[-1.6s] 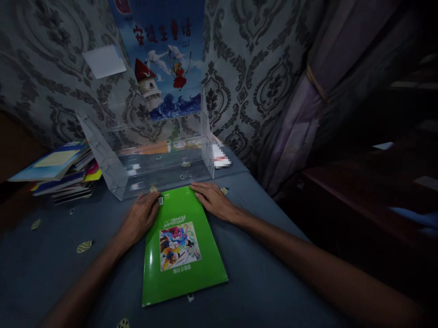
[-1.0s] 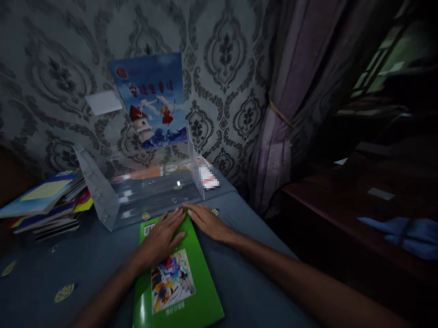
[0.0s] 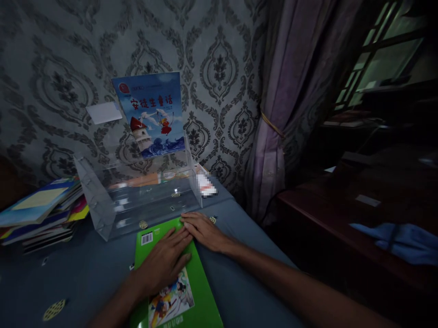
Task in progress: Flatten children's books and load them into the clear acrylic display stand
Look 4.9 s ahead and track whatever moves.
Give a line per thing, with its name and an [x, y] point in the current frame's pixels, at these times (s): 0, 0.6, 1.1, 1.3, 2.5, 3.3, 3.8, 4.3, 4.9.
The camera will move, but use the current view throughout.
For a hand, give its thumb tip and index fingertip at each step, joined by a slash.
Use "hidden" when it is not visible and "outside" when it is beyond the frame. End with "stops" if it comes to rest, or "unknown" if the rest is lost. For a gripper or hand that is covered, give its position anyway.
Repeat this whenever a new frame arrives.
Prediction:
left hand: [189, 255]/[196, 234] [190, 260]/[197, 241] [191, 267]/[197, 248] [192, 274]/[200, 253] outside/[219, 300] outside/[222, 327] outside outside outside
right hand: [185, 223]/[178, 221] [183, 225]/[176, 221] [183, 226]/[176, 221] [182, 226]/[175, 221] [181, 230]/[176, 220] [181, 233]/[175, 221] [181, 234]/[176, 222] [182, 234]/[176, 224] outside

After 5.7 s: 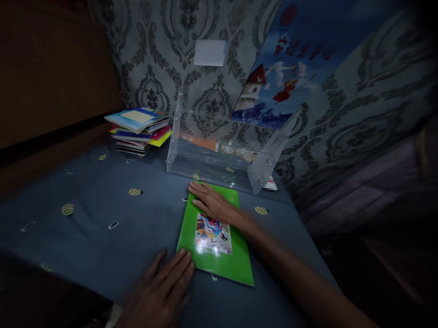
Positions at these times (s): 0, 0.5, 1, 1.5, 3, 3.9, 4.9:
left hand: [184, 286]/[196, 266] [182, 289]/[196, 269] [183, 275]/[200, 252] [190, 214]/[197, 202] [238, 209]/[243, 203] [250, 319]/[262, 291] [214, 275]/[229, 245]
right hand: [191, 201]/[185, 189] [192, 256]/[180, 234] [198, 285]/[185, 248] [201, 294]/[188, 251] [218, 283]/[204, 249] [249, 240]/[228, 217] [226, 247]/[217, 218]

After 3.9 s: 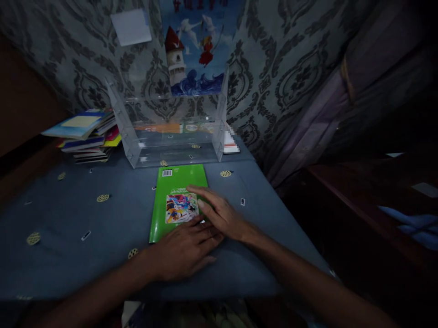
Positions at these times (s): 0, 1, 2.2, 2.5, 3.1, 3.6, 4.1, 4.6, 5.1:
green Journey to the West children's book: [182, 200] [182, 199] [186, 222] [190, 255] [189, 278] [179, 273] [180, 187] [184, 196] [185, 199]
left hand: [217, 262]/[226, 238] [182, 241]/[194, 212] [168, 198]/[173, 182] [167, 227]/[173, 204] [166, 250]/[171, 223] unknown
right hand: [198, 202]/[184, 190] [189, 215]/[181, 194] [197, 194]/[191, 179] [212, 234]/[198, 216] [230, 305]/[215, 283] [224, 287]/[207, 250] [209, 177]/[209, 186] [202, 185]/[205, 179] [204, 199]/[205, 184]

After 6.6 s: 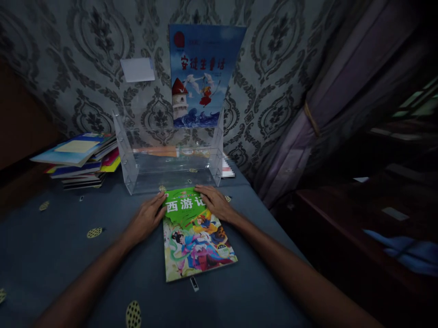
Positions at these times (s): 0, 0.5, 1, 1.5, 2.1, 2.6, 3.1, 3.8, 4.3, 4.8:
left hand: [166, 207]/[168, 195] [166, 206]/[168, 195] [181, 201]/[185, 193] [214, 222]/[220, 214] [228, 268]/[247, 259] [228, 269]/[233, 255] [203, 225]/[210, 219] [177, 202]/[182, 197] [189, 222]/[189, 204] [192, 219]/[189, 201]
right hand: [202, 195]/[192, 189] [203, 193]/[193, 187] [205, 190]/[195, 185] [203, 190]/[195, 184] [202, 195]/[194, 187] [202, 207]/[194, 195] [212, 260]/[201, 233] [176, 294]/[170, 250] [199, 263]/[200, 227] [198, 262]/[200, 228]

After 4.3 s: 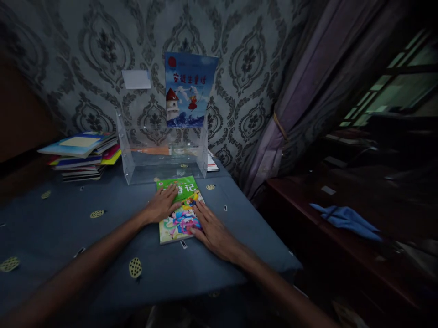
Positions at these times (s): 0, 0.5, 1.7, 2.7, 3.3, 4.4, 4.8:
left hand: [181, 204]/[181, 191] [184, 202]/[181, 189] [173, 196]/[173, 186] [194, 218]/[192, 198] [195, 244]/[201, 218] [186, 236]/[196, 225] [190, 242]/[197, 229]
right hand: [189, 230]/[190, 205] [188, 229]/[190, 207] [178, 197]/[176, 187] [191, 187]/[185, 181] [191, 188]/[187, 183] [193, 215]/[189, 198] [194, 230]/[189, 204]

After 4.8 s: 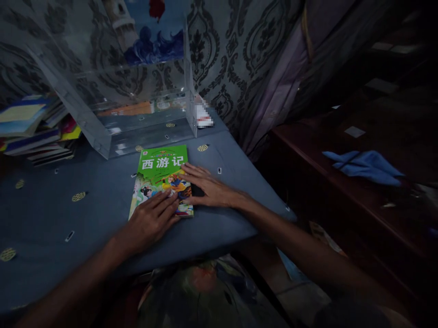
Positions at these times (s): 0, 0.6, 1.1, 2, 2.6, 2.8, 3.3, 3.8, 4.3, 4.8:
green Journey to the West children's book: [162, 180] [157, 182] [149, 183] [148, 183] [158, 184] [164, 177] stops
left hand: [177, 216]/[185, 202] [179, 187]/[173, 180] [178, 180]/[177, 173] [179, 179]/[177, 174] [149, 179]/[146, 169] [150, 174]/[149, 167] [150, 160]/[148, 152] [147, 157]/[148, 152] [133, 156]/[144, 151] [136, 156]/[145, 152]
right hand: [183, 202]/[175, 174] [148, 262]/[142, 217] [172, 212]/[164, 215] [196, 153]/[187, 150] [182, 162]/[176, 157] [176, 157]/[170, 152] [174, 154]/[170, 145] stops

